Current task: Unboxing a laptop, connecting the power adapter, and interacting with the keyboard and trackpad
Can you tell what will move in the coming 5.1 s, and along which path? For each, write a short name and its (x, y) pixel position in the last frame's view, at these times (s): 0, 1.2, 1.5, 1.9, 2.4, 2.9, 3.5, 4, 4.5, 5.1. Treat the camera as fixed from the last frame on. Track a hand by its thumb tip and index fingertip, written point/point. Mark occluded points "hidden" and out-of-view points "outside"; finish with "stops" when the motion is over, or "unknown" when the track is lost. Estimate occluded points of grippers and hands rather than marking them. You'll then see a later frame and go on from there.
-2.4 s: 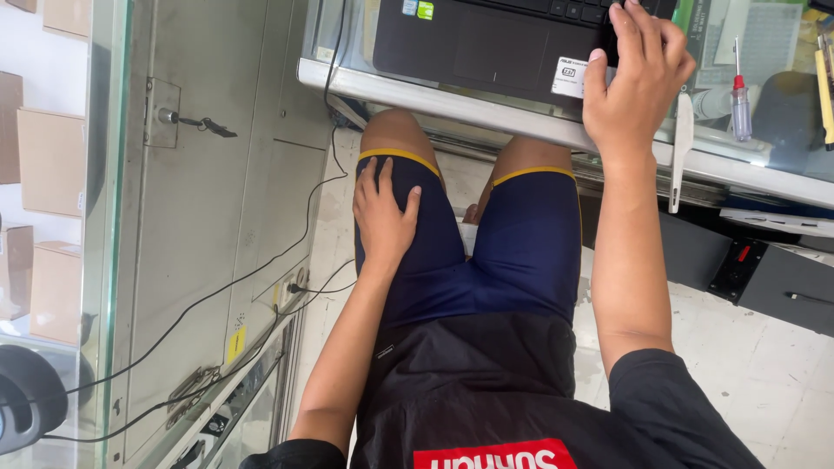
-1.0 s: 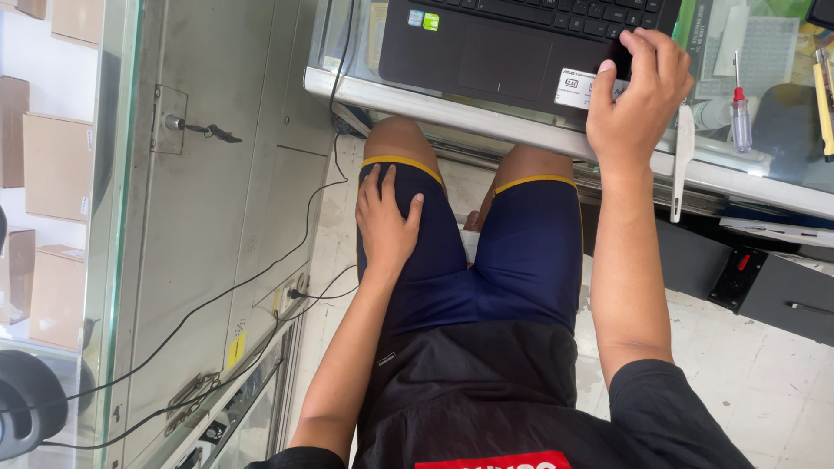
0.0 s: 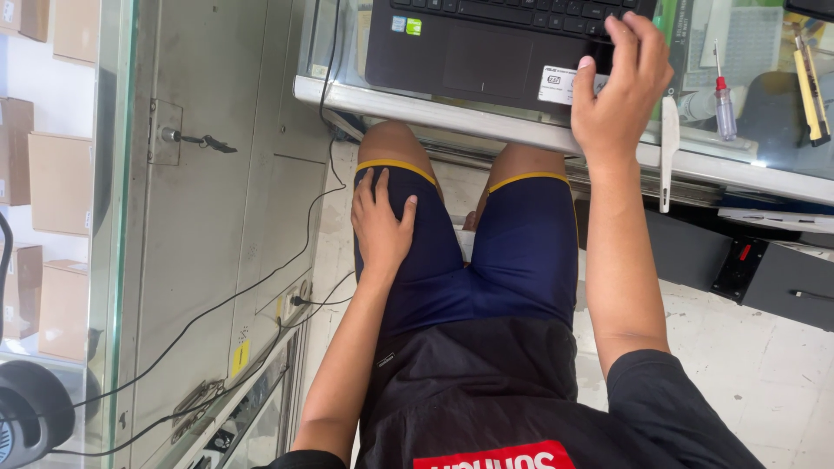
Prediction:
left hand: (410, 198)/(385, 172) (411, 197)/(384, 171) (411, 197)/(384, 171) (411, 198)/(384, 172) (411, 198)/(384, 172) (411, 199)/(384, 172) outside outside outside outside
right hand: (588, 61)/(605, 24) (584, 59)/(591, 29) (585, 59)/(589, 32) (586, 59)/(591, 36) stops

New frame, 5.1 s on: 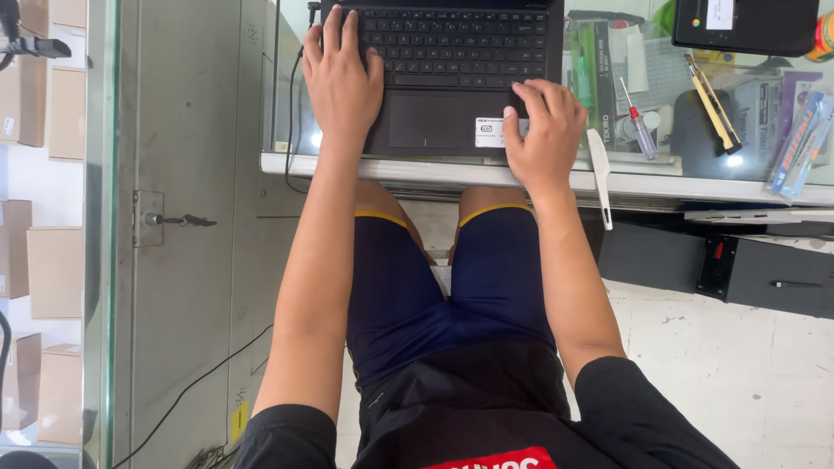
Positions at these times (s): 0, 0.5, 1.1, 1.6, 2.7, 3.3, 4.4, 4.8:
right hand: (512, 107)/(512, 89) (511, 107)/(512, 89) (509, 108)/(511, 90) (514, 106)/(533, 67) (532, 91)/(526, 94) (530, 91)/(525, 86) (526, 94)/(518, 83) (526, 93)/(517, 87)

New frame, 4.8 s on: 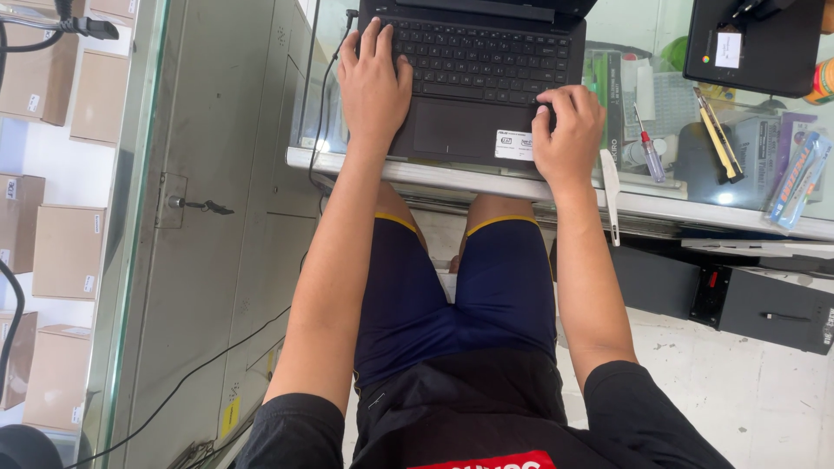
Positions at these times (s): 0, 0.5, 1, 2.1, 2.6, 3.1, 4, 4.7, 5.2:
left hand: (399, 58)/(388, 28) (402, 60)/(389, 29) (424, 63)/(402, 29) (420, 58)/(401, 29) (416, 60)/(400, 34) (423, 80)/(404, 45) (453, 204)/(455, 180) stops
right hand: (547, 109)/(539, 102) (542, 108)/(538, 95) (526, 85)/(528, 67) (597, 76)/(579, 51) (528, 122)/(533, 100) (518, 173)/(534, 141) (498, 214)/(523, 183) stops

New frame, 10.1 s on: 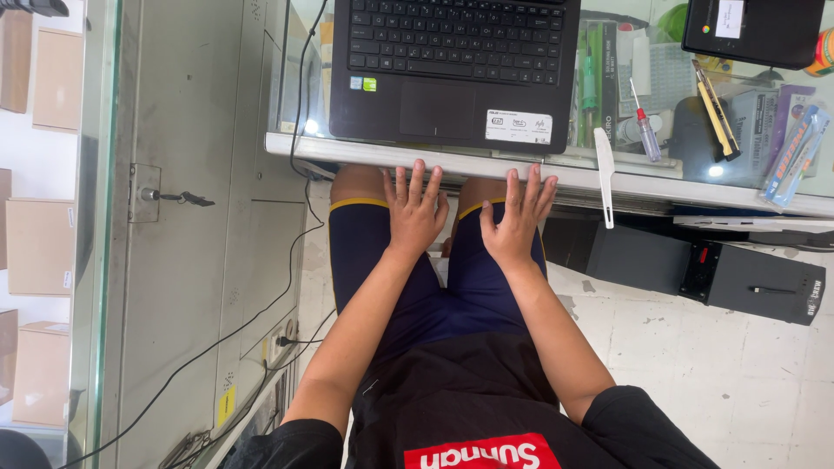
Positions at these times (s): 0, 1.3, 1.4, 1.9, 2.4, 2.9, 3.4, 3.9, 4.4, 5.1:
right hand: (487, 198)/(511, 168) (487, 199)/(511, 168) (487, 199)/(511, 167) (495, 193)/(514, 163) (518, 76)/(529, 49) (519, 83)/(538, 43) (518, 85)/(536, 52) (517, 86)/(535, 52) (535, 89)/(536, 77) (526, 90)/(534, 69)

